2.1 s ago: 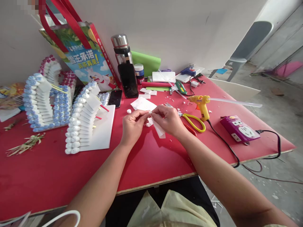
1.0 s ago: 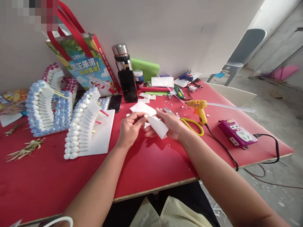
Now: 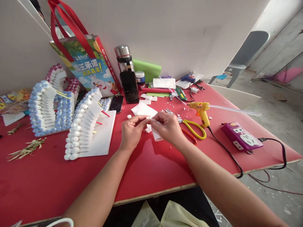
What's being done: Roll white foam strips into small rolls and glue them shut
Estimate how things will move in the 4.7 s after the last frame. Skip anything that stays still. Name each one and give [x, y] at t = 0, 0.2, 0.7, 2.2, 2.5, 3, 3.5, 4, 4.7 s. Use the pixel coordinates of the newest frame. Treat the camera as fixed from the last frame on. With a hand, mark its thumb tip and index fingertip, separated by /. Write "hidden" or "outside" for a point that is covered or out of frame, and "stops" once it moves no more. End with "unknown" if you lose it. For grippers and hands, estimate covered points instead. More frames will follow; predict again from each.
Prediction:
white foam strip roll: [152, 125] [152, 125] [153, 129] [157, 127] [156, 126] [152, 120] [151, 119] [157, 125] [154, 126]
right hand: [153, 122]/[153, 125] [151, 122]/[153, 125] [151, 123]/[151, 127] [155, 113]/[148, 120] [152, 117]/[149, 124] [150, 121]/[149, 122] [152, 120]/[148, 124] [157, 112]/[151, 118] [149, 122]/[151, 130]

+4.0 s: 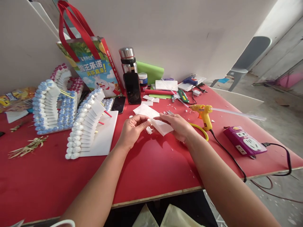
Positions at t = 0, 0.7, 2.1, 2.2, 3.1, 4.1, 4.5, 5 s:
white foam strip roll: [160, 126] [156, 127] [151, 123] [151, 123] [153, 129] [159, 123] [157, 122] [156, 120]
left hand: [152, 121]/[151, 120] [154, 123]/[154, 123] [153, 126]/[149, 122] [153, 125]/[150, 121] [157, 131]/[150, 126] [153, 121]/[154, 118] [153, 121]/[154, 119] [152, 122]/[151, 123]
right hand: [160, 114]/[154, 120] [152, 123]/[153, 131] [155, 126]/[154, 129] [155, 126]/[154, 129] [154, 127]/[153, 130] [158, 111]/[156, 121] [154, 123]/[153, 118] [156, 124]/[155, 118]

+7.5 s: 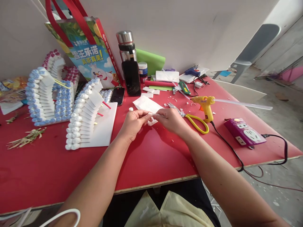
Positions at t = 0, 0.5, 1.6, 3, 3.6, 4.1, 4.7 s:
left hand: [154, 114]/[154, 117] [157, 118]/[152, 115] [153, 117]/[152, 117] [154, 114]/[152, 113] [156, 118]/[150, 114] [155, 116]/[154, 110] [156, 116]/[154, 113]
right hand: [153, 116]/[160, 123] [156, 117]/[157, 123] [159, 118]/[151, 116] [155, 115]/[157, 121] stops

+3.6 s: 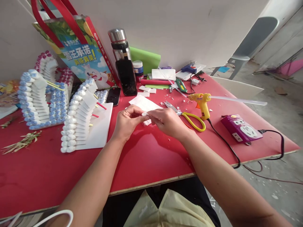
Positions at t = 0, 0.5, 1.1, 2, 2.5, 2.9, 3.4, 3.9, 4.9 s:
left hand: [150, 118]/[145, 114] [150, 116]/[149, 110] [151, 115]/[149, 113] [150, 114]/[150, 112] [151, 113]/[149, 110] [151, 114]/[147, 111] [150, 114]/[145, 111] [150, 115]/[147, 112] [148, 115]/[142, 120]
right hand: [153, 117]/[151, 123] [151, 116]/[151, 123] [152, 115]/[152, 122] [147, 111]/[152, 122] [152, 111]/[152, 115] [153, 114]/[149, 115] [150, 114]/[148, 115] [151, 115]/[147, 116] [148, 117]/[149, 122]

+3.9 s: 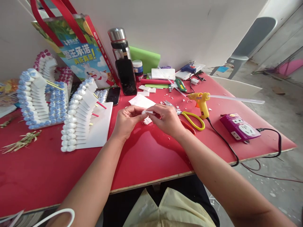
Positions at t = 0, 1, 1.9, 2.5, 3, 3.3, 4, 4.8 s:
left hand: [150, 114]/[147, 111] [148, 114]/[142, 119] [149, 114]/[150, 113] [145, 110]/[146, 111] [147, 113]/[150, 113] [149, 114]/[151, 116] [149, 117]/[152, 117] [152, 114]/[151, 114]
right hand: [151, 114]/[147, 115] [148, 116]/[149, 121] [149, 114]/[151, 116] [145, 116]/[149, 113] [150, 113]/[147, 110] [153, 114]/[151, 114] [156, 112]/[153, 111] [151, 112]/[153, 115]

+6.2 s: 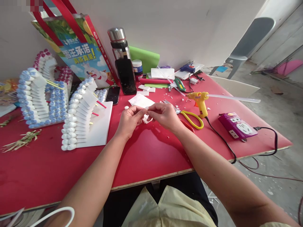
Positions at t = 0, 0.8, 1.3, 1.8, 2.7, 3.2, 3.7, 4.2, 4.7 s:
yellow hot glue gun: [199, 100] [199, 100] [199, 100] [199, 100] [199, 100] [199, 100] [200, 99] [192, 93] [168, 106]
left hand: [147, 110]/[145, 113] [148, 110]/[147, 108] [147, 109]/[148, 108] [147, 108]/[150, 107] [144, 107]/[147, 106] [144, 108]/[147, 108] [146, 109]/[148, 109] [144, 107]/[145, 107] [143, 106]/[143, 106]
right hand: [147, 112]/[146, 114] [148, 110]/[147, 113] [149, 109]/[151, 111] [151, 109]/[149, 112] [156, 102]/[158, 107] [204, 109]/[208, 108] [195, 105]/[198, 109] [183, 96]/[181, 99] [161, 111]/[164, 117]

